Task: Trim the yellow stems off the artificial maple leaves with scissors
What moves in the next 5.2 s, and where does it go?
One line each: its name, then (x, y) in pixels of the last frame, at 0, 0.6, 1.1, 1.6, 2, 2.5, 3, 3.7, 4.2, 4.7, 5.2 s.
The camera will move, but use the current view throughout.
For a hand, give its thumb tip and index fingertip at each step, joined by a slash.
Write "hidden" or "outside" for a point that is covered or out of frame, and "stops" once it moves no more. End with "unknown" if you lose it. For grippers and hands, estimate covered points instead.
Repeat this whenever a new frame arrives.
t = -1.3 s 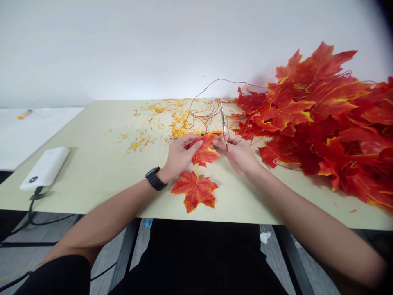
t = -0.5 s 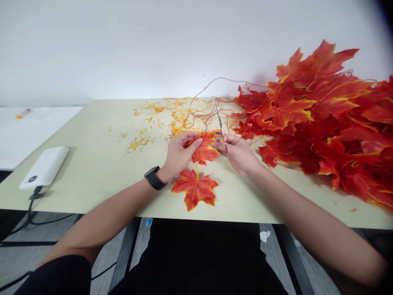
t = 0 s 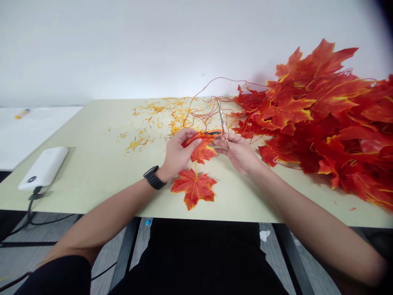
small metal scissors: (223, 129) (227, 129) (226, 128) (228, 128) (229, 129) (227, 130) (226, 130) (219, 133) (216, 136) (212, 144) (211, 147)
two-leaf red maple sprig: (197, 166) (198, 167) (201, 167) (181, 132) (206, 152) (204, 155) (208, 162) (201, 146) (194, 145) (190, 147) (190, 149)
left hand: (201, 140)/(197, 134) (204, 144)/(193, 127) (203, 140)/(195, 145) (165, 110)/(160, 118) (218, 178)/(223, 183) (226, 183)/(227, 165) (217, 158)/(205, 161) (200, 138)/(195, 142) (192, 136)/(191, 141) (191, 138)/(189, 142) (192, 139)/(195, 138)
right hand: (212, 145)/(223, 145) (212, 143)/(225, 145) (212, 142)/(224, 143) (216, 132)/(220, 144) (214, 134)/(226, 149) (213, 145)/(220, 150) (209, 143)/(213, 154) (214, 141)/(226, 153) (210, 149)/(230, 153) (213, 159)/(233, 155) (214, 163)/(233, 157)

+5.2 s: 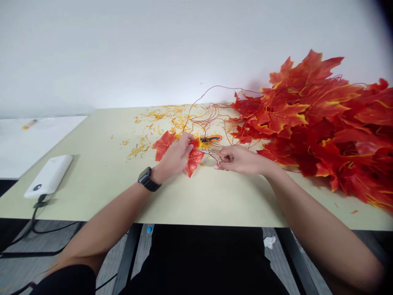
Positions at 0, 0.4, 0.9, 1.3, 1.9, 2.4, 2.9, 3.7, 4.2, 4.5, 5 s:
small metal scissors: (210, 152) (210, 155) (210, 154) (209, 155) (210, 155) (211, 155) (209, 155) (208, 152) (209, 153) (209, 161) (208, 158)
two-leaf red maple sprig: (189, 155) (189, 156) (189, 157) (189, 157) (189, 158) (188, 157) (188, 156) (188, 158) (188, 156) (185, 165) (184, 163)
left hand: (191, 145)/(194, 144) (192, 147)/(194, 146) (191, 147)/(193, 146) (192, 148)/(194, 146) (191, 146)/(192, 145) (193, 142)/(190, 142) (195, 139)/(189, 140) (195, 145)/(189, 151) (194, 145)/(186, 150) (191, 157)/(185, 160) (192, 155)/(187, 159)
right hand: (213, 168)/(231, 162) (215, 167)/(230, 165) (216, 166)/(229, 167) (216, 166)/(228, 167) (215, 164)/(229, 166) (210, 164)/(228, 166) (209, 164)/(225, 169) (216, 160)/(222, 162) (212, 162)/(226, 163) (212, 169)/(226, 170) (209, 169)/(224, 166)

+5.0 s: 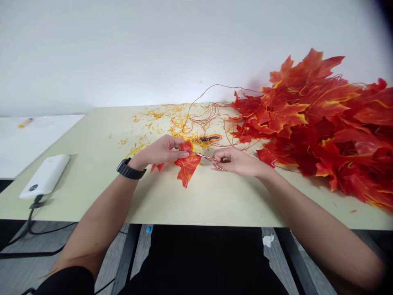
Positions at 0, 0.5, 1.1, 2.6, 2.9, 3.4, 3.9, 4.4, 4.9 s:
small metal scissors: (208, 158) (206, 155) (205, 153) (204, 149) (204, 149) (205, 152) stops
left hand: (191, 155)/(186, 159) (192, 154)/(187, 158) (193, 152)/(183, 156) (196, 146)/(192, 152) (197, 144)/(194, 152) (198, 144)/(193, 153) (199, 145)/(192, 154) (199, 148)/(193, 156) (199, 152)/(194, 158)
right hand: (208, 169)/(224, 166) (210, 166)/(226, 162) (210, 163)/(226, 162) (210, 160)/(222, 162) (208, 160)/(221, 162) (206, 159)/(221, 163) (205, 160)/(220, 163) (203, 162)/(220, 164) (203, 163)/(221, 165)

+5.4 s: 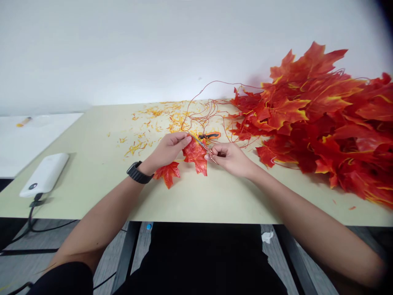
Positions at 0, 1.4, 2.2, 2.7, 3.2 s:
small metal scissors: (205, 147) (205, 149) (204, 147) (207, 146) (213, 141)
left hand: (196, 137)/(184, 149) (194, 139)/(184, 150) (196, 142)/(185, 152) (186, 133)/(178, 145) (189, 133)/(180, 146)
right hand: (203, 157)/(220, 160) (202, 158)/(222, 159) (201, 158)/(222, 160) (203, 154)/(222, 157) (205, 147)/(221, 154)

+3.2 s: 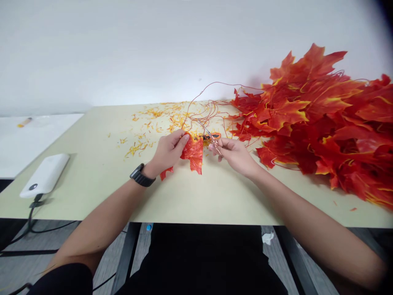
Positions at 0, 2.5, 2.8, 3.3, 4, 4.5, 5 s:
small metal scissors: (214, 142) hidden (328, 73) (302, 95) (280, 105) (284, 108) hidden
left hand: (190, 134)/(181, 147) (183, 131)/(185, 134) (266, 130)/(273, 123) (248, 123)/(250, 116) (249, 121)/(255, 121) (254, 118)/(255, 118) (252, 116)/(256, 119)

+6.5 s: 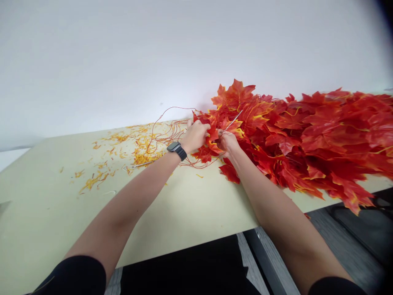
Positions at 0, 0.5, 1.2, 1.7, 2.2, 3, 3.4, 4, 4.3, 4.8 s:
small metal scissors: (230, 125) (230, 125) (230, 125) (232, 119) (232, 117) (234, 118) (235, 118) (187, 142) (179, 148) (186, 151)
two-leaf red maple sprig: (212, 127) (208, 123) (207, 122) (214, 123) (216, 123) (227, 112) (201, 134) (142, 183) (143, 189) (151, 186)
left hand: (204, 134)/(207, 136) (207, 130)/(210, 133) (216, 123)/(208, 135) (210, 135)/(213, 133) (207, 133)/(208, 137) (217, 125)/(216, 122) unknown
right hand: (210, 130)/(215, 133) (209, 129)/(214, 132) (207, 127)/(212, 133) (211, 134)/(215, 134) (215, 135)/(217, 132) (219, 126)/(222, 128) (222, 121)/(222, 131) (169, 151)/(183, 166) (160, 163)/(173, 176) (161, 166)/(177, 172)

